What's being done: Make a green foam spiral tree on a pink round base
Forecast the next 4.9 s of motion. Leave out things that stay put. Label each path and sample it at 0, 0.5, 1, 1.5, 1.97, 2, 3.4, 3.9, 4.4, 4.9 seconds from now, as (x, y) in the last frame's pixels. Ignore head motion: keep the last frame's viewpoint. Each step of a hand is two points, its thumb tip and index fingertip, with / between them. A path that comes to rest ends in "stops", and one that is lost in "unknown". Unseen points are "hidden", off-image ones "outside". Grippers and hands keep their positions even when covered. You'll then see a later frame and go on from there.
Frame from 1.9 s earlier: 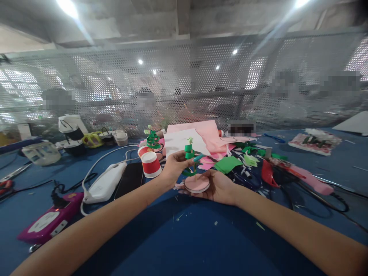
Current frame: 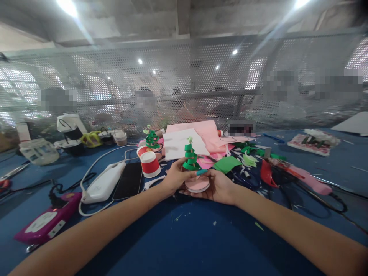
left hand: (201, 173)/(197, 161) (200, 173)/(195, 162) (203, 172)/(197, 164) (197, 174)/(202, 160) (190, 177)/(198, 161) (190, 177)/(198, 161) (198, 172)/(200, 162) (202, 174)/(199, 163) (201, 173)/(199, 165) (201, 180)/(200, 162)

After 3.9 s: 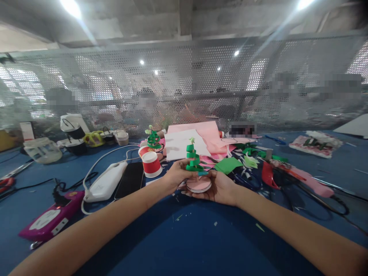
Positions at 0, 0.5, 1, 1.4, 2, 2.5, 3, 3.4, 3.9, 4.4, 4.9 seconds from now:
left hand: (204, 175)/(201, 163) (202, 173)/(200, 165) (202, 181)/(202, 162) (199, 181)/(200, 164) (202, 171)/(199, 162) (202, 170)/(199, 163) (203, 170)/(198, 161) (203, 170)/(197, 162) (201, 169)/(196, 163) (202, 169)/(196, 163) (203, 172)/(195, 162)

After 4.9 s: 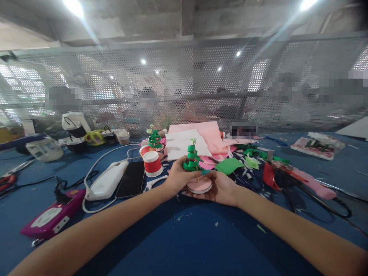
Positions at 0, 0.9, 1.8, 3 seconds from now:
green foam spiral tree on pink round base: (195, 166) (198, 164) (200, 162) (177, 144)
left hand: (204, 172)/(197, 162) (205, 173)/(198, 163) (207, 177)/(202, 164) (187, 160)/(185, 153)
right hand: (202, 177)/(189, 180) (203, 176)/(190, 177) (205, 174)/(193, 175) (209, 165)/(195, 171)

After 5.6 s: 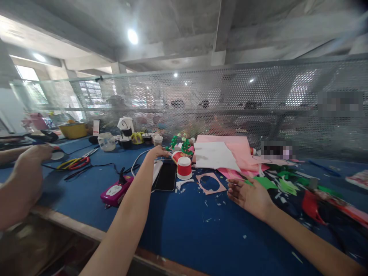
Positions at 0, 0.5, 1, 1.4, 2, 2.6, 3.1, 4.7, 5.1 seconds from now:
green foam spiral tree on pink round base: (175, 146) (176, 145) (177, 144) (181, 146) (183, 143) stops
pink sheet with two drawn circles: hidden hidden hidden hidden hidden hidden hidden (226, 158) (227, 176)
white paper sheet: (214, 155) (214, 155) (214, 155) (214, 155) (214, 155) (217, 152) (224, 149) (236, 146) (236, 146)
right hand: (242, 178)/(232, 180) (242, 178)/(232, 181) (240, 179)/(232, 182) (239, 179)/(232, 182) (239, 179)/(232, 182) (233, 184)/(233, 185) (233, 186)/(231, 186) (240, 170)/(225, 159) (258, 194)/(244, 194)

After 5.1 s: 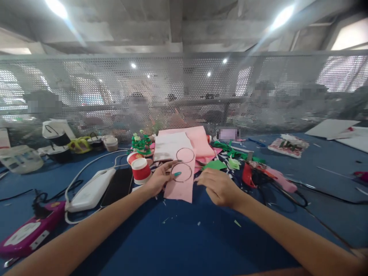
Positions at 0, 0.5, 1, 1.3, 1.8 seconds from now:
pink sheet with two drawn circles: (181, 174) (169, 166) (172, 165) (175, 163) (170, 164)
large blue-handled scissors: (226, 180) (226, 180) (224, 177) (223, 176) (209, 164)
left hand: (180, 173)/(179, 160) (168, 168)/(162, 157) (173, 169)/(166, 156) (177, 172)/(172, 154) (176, 171)/(168, 153)
right hand: (205, 186)/(195, 189) (202, 190)/(201, 192) (215, 184)/(220, 176) (219, 179)/(222, 178) (204, 173)/(207, 172)

